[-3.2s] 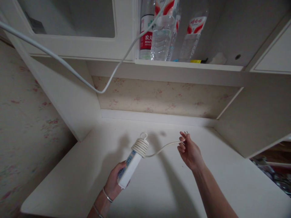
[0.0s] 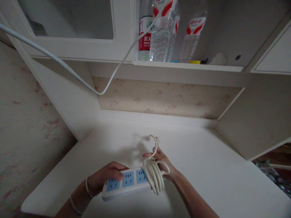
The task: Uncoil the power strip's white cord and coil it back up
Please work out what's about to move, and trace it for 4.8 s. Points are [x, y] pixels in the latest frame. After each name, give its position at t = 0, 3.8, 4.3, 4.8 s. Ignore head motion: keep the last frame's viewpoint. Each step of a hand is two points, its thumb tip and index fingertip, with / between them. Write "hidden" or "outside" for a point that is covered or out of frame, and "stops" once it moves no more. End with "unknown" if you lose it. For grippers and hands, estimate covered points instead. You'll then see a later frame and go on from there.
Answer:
white power strip with blue sockets and cord: [129, 182] [96, 144] stops
right hand: [154, 147]/[153, 151] [222, 134]/[224, 133] [218, 135]/[219, 133] [230, 133]/[232, 139]

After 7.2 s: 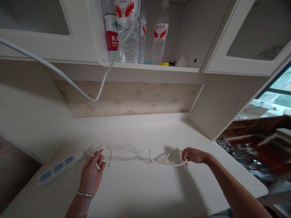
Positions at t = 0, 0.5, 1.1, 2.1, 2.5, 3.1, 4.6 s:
white power strip with blue sockets and cord: [59, 168] [58, 168] [59, 168] [58, 169] [56, 170] [56, 170] [49, 172]
left hand: [103, 153]/[104, 150] [111, 153]/[113, 149] [118, 157]/[121, 152] [120, 167]/[117, 168] [121, 164]/[117, 167] [122, 156]/[122, 159] [75, 140]/[73, 149]
right hand: [187, 160]/[187, 163] [185, 155]/[175, 148] [158, 131]/[153, 131] [157, 121]/[154, 117] [151, 120]/[151, 116] [130, 141]/[127, 139] [209, 127]/[206, 127]

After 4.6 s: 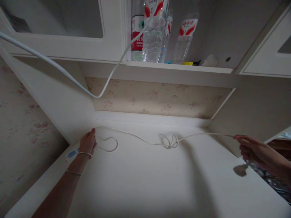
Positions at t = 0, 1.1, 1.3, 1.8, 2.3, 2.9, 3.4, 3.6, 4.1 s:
left hand: [95, 130]/[93, 137] [141, 160]/[138, 158] [133, 151]/[136, 153] [131, 163]/[134, 166] [129, 151]/[130, 151] [98, 135]/[96, 142] [109, 134]/[110, 135] [118, 138]/[119, 130] unknown
right hand: [237, 141]/[233, 140] [128, 139]/[128, 148] [134, 145]/[133, 146] [135, 162]/[128, 141] [154, 140]/[150, 146] [210, 147]/[211, 153] [193, 166]/[188, 167] [173, 154]/[182, 163] [146, 143]/[149, 151]

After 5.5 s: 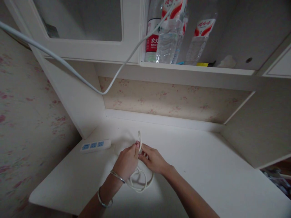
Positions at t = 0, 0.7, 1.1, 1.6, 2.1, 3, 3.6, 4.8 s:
white power strip with blue sockets and cord: [94, 146] [88, 146] [95, 144] [94, 145] stops
right hand: [139, 156]/[136, 146] [200, 162]/[198, 161] [206, 185]/[198, 184] [167, 169]/[167, 164] [163, 141]/[160, 147] [148, 152]/[145, 141] [180, 154]/[174, 151] [183, 136]/[182, 142]

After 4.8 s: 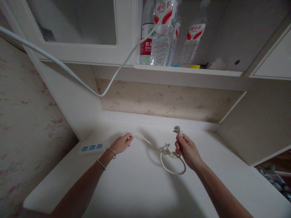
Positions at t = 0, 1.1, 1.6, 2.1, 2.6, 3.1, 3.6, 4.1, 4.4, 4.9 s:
white power strip with blue sockets and cord: [92, 148] [98, 151] [98, 152] [99, 152] [99, 152] [99, 153] [105, 154] [105, 155] [103, 157] [103, 157]
left hand: [133, 138]/[131, 142] [136, 151]/[139, 150] [134, 147]/[135, 143] [136, 150]/[139, 153] [125, 145]/[125, 148] [128, 142]/[130, 146] [136, 148]/[138, 144] [138, 153]/[141, 152] [135, 151]/[137, 154] [130, 148]/[131, 148]
right hand: [179, 135]/[177, 141] [135, 145]/[137, 142] [143, 150]/[135, 141] [143, 147]/[144, 147] [179, 144]/[180, 147] [177, 178]/[170, 177] [151, 148]/[154, 154] [137, 147]/[133, 148] [139, 147]/[137, 150] [136, 151]/[132, 139]

